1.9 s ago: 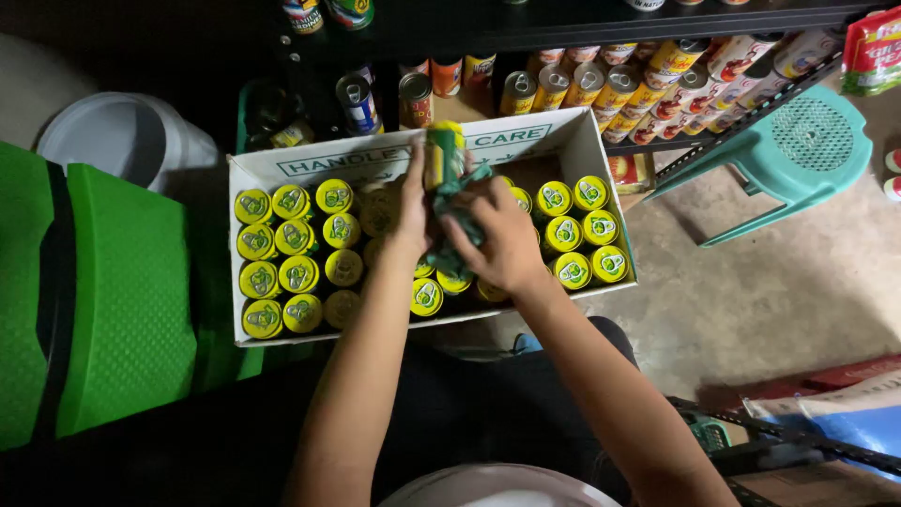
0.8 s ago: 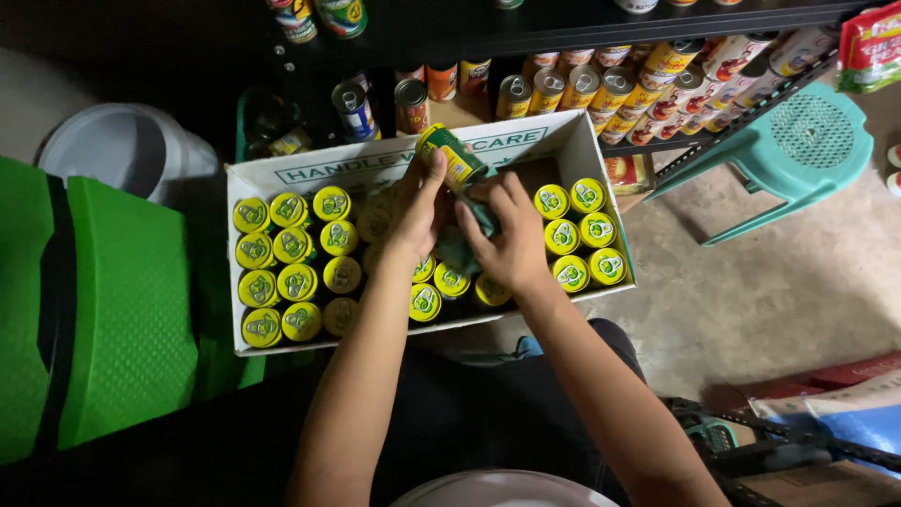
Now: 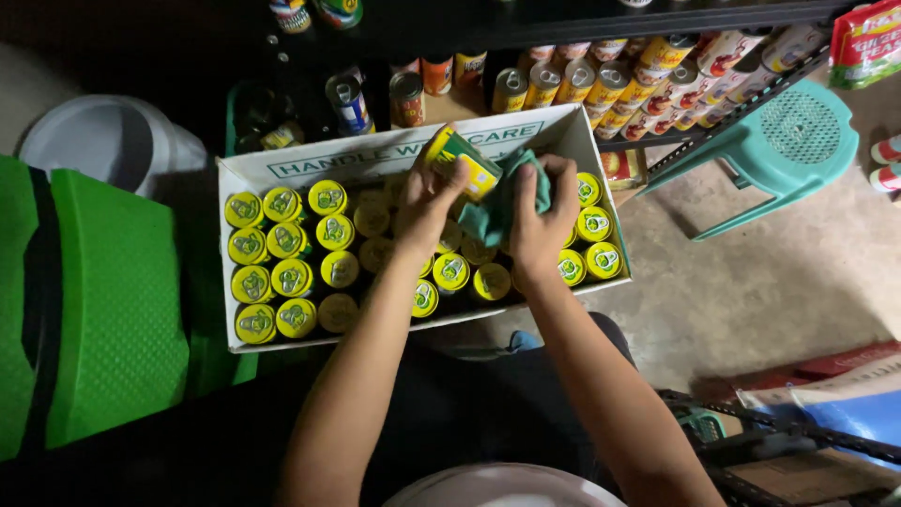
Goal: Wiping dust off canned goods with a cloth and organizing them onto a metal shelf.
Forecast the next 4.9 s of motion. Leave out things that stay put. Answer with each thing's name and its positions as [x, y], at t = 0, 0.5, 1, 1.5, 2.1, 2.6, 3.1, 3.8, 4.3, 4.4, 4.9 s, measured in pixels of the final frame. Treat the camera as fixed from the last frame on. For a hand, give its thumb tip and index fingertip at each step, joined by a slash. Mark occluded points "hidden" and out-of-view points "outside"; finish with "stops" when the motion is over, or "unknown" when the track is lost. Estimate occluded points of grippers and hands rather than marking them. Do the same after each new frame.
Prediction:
teal cleaning cloth: [504, 204] [504, 202] [496, 206] [490, 211] [488, 211] [480, 224] [494, 211] [476, 236] [465, 257] [467, 255] [479, 230]
green and yellow sardine can: [463, 162] [477, 181] [482, 184] [481, 180] [475, 178] [471, 177] [481, 181] [470, 171] [448, 154] [457, 155] [467, 168]
left hand: [479, 161]/[454, 128] [486, 185]/[489, 148] [475, 187]/[497, 154] [485, 184]/[498, 155] [477, 186]/[492, 153] [468, 184]/[481, 149] [484, 185]/[499, 156] [462, 188]/[446, 128] [477, 165]/[430, 136] [478, 169]/[427, 142] [431, 151]/[445, 162]
right hand: [532, 170]/[531, 169] [492, 185]/[504, 178] [492, 182]/[503, 174] [477, 190]/[490, 181] [472, 192]/[481, 183] [470, 199]/[479, 196] [486, 184]/[499, 185] [473, 195]/[481, 206] [455, 213]/[473, 203] [453, 212]/[476, 189] [470, 199]/[482, 172]

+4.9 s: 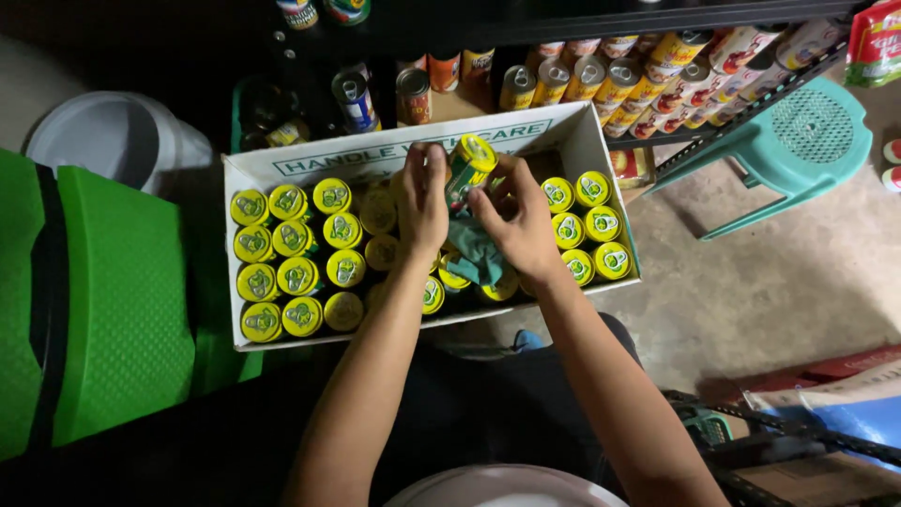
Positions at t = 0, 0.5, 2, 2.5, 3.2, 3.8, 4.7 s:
green and yellow sardine can: [469, 168] [490, 170] outside outside outside outside outside
left hand: [433, 150]/[447, 162] [471, 167]/[471, 163] outside outside outside outside outside
right hand: [472, 198]/[484, 172] [513, 170]/[514, 167] outside outside outside outside outside

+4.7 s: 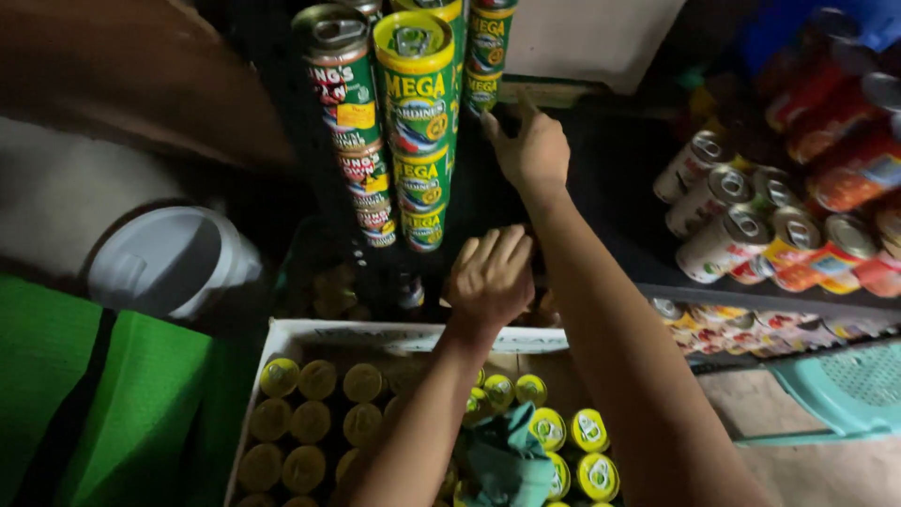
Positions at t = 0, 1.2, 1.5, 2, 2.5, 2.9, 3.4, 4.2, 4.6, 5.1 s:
teal cleaning cloth: [507, 458] [616, 426] [608, 442] [514, 445] [558, 428] [507, 450] [506, 452] [573, 447] [532, 462] [510, 467]
green and yellow sardine can: hidden [544, 404] [540, 422] [493, 384] [512, 418] [517, 412] [513, 416] [537, 432] [529, 415] [522, 405]
left hand: [514, 243]/[527, 244] [537, 423]/[551, 385] [555, 451]/[566, 394] [464, 358]/[511, 345] [517, 404]/[529, 388] [517, 406]/[533, 386] [495, 390]/[524, 380] [546, 431]/[549, 401] [524, 411]/[532, 384] [514, 393]/[525, 372]
right hand: [485, 116]/[509, 108] [625, 432]/[658, 426] [604, 446]/[636, 437] [489, 482]/[532, 436] [544, 435]/[571, 429] [491, 464]/[513, 464] [490, 471]/[505, 463] [578, 442]/[593, 440] [531, 456]/[550, 460] [498, 472]/[524, 470]

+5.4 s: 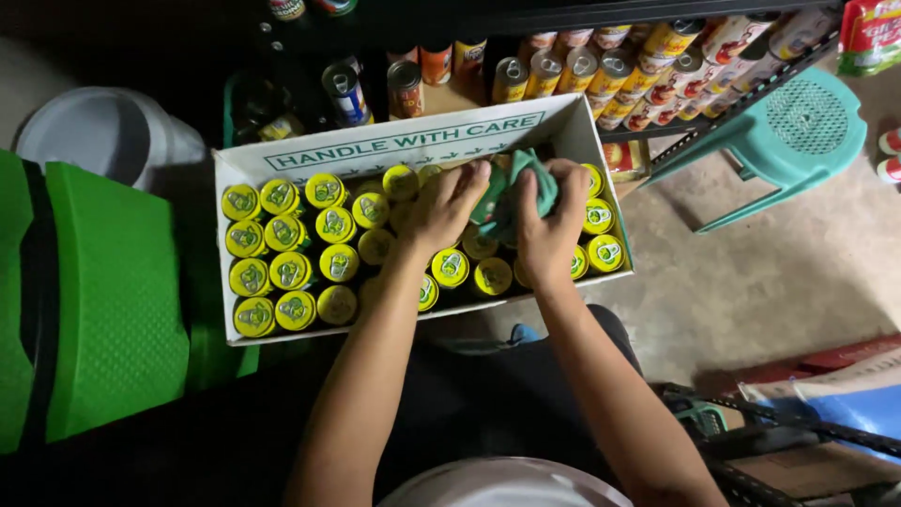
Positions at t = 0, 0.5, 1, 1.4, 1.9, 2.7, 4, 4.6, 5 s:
teal cleaning cloth: [515, 194] [509, 209] [495, 216] [491, 219] [489, 219] [491, 219] [487, 218] [502, 217] [524, 197]
green and yellow sardine can: [490, 186] [492, 177] [491, 173] [492, 170] [488, 165] [488, 170] [486, 170] [496, 180] [482, 158]
left hand: [489, 170]/[492, 188] [488, 171]/[497, 157] [476, 160]/[485, 145] [469, 161]/[486, 158] [486, 161]/[488, 138] [487, 163]/[487, 146] [486, 162]/[486, 133] [477, 171]/[488, 162] [482, 152]/[481, 126]
right hand: [526, 176]/[540, 176] [507, 191]/[526, 187] [486, 205]/[505, 198] [480, 213]/[502, 200] [477, 208]/[495, 195] [481, 208]/[497, 196] [476, 212]/[500, 198] [502, 203]/[527, 189] [529, 180]/[551, 173]

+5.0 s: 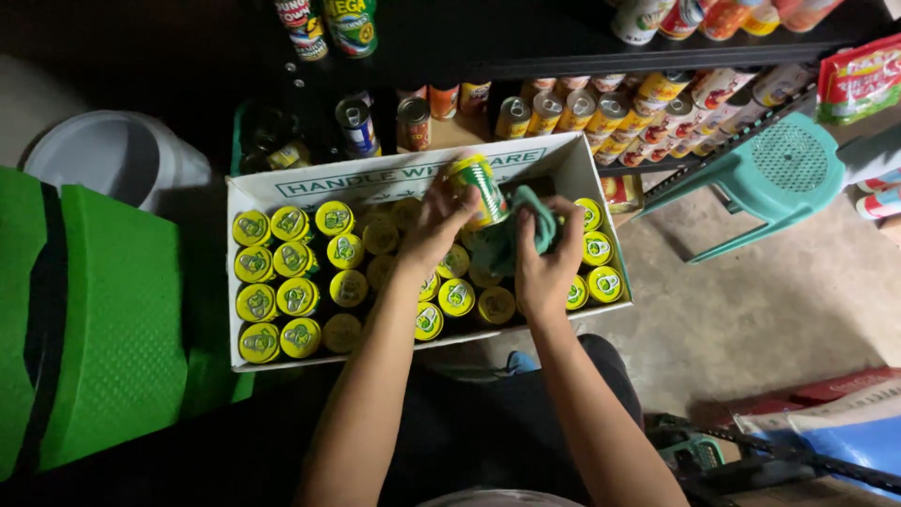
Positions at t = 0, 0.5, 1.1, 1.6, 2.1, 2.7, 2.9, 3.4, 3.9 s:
teal cleaning cloth: [518, 230] [503, 239] [493, 252] [507, 238] [505, 233] [504, 237] [510, 241] [540, 242] [558, 244]
green and yellow sardine can: [479, 192] [466, 195] [467, 185] [493, 212] [491, 210] [490, 207] [496, 214] [456, 172] [461, 180]
left hand: [479, 187]/[478, 162] [480, 190]/[470, 161] [472, 199]/[453, 152] [482, 210]/[509, 184] [471, 207]/[508, 182] [468, 203]/[506, 176] [484, 209]/[514, 189] [484, 187]/[431, 149] [487, 189]/[443, 155]
right hand: [523, 214]/[544, 208] [498, 219]/[509, 216] [483, 231]/[490, 222] [501, 222]/[513, 212] [502, 216]/[509, 206] [500, 220]/[507, 212] [502, 222]/[511, 214] [530, 224]/[557, 217] [544, 207]/[543, 193]

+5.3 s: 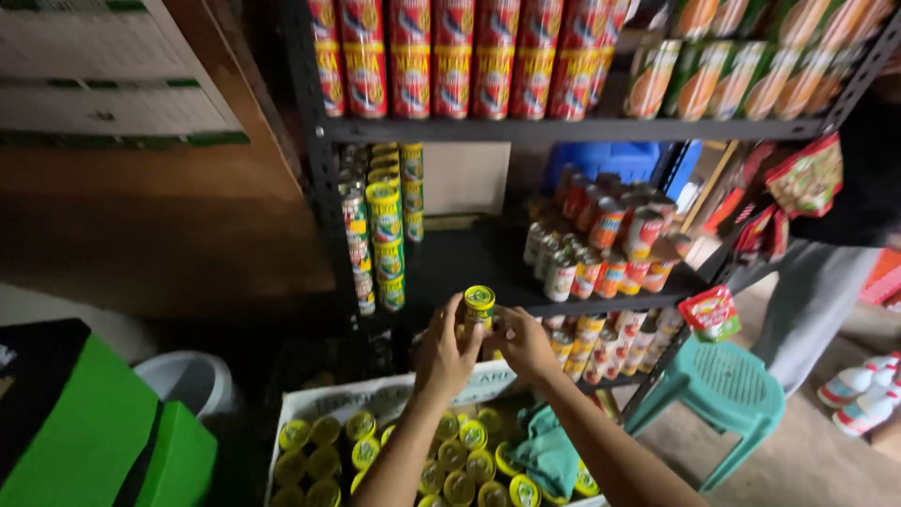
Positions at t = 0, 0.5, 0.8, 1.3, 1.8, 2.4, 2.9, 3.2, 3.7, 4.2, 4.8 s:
teal cleaning cloth: [546, 451] [546, 451] [546, 451] [546, 451] [527, 443] [494, 414] [492, 398] [466, 422] [456, 431] [460, 435] [469, 432]
green and yellow sardine can: [479, 308] [477, 284] [477, 281] [453, 282] [453, 282] [453, 282] [453, 282] [453, 282] hidden hidden hidden
green and yellow sardine can: hidden hidden hidden hidden hidden [438, 417] [440, 391] [447, 399] [450, 398] [457, 402] [463, 405]
left hand: [481, 325]/[462, 296] [468, 316]/[457, 289] [465, 318]/[453, 293] [443, 376]/[447, 350] [449, 437]/[451, 416] [447, 417]/[432, 392] [452, 381]/[445, 388] [431, 379]/[429, 398] [439, 389]/[453, 391] [442, 394]/[446, 389] [454, 410]/[454, 403]
right hand: [482, 336]/[490, 313] [480, 310]/[492, 295] [479, 308]/[492, 282] [516, 419]/[515, 382] [514, 462]/[527, 428] [479, 410]/[498, 390] [494, 375]/[521, 374] [465, 432]/[474, 417] [444, 434]/[461, 415] [449, 435]/[467, 418] [460, 419]/[479, 410]

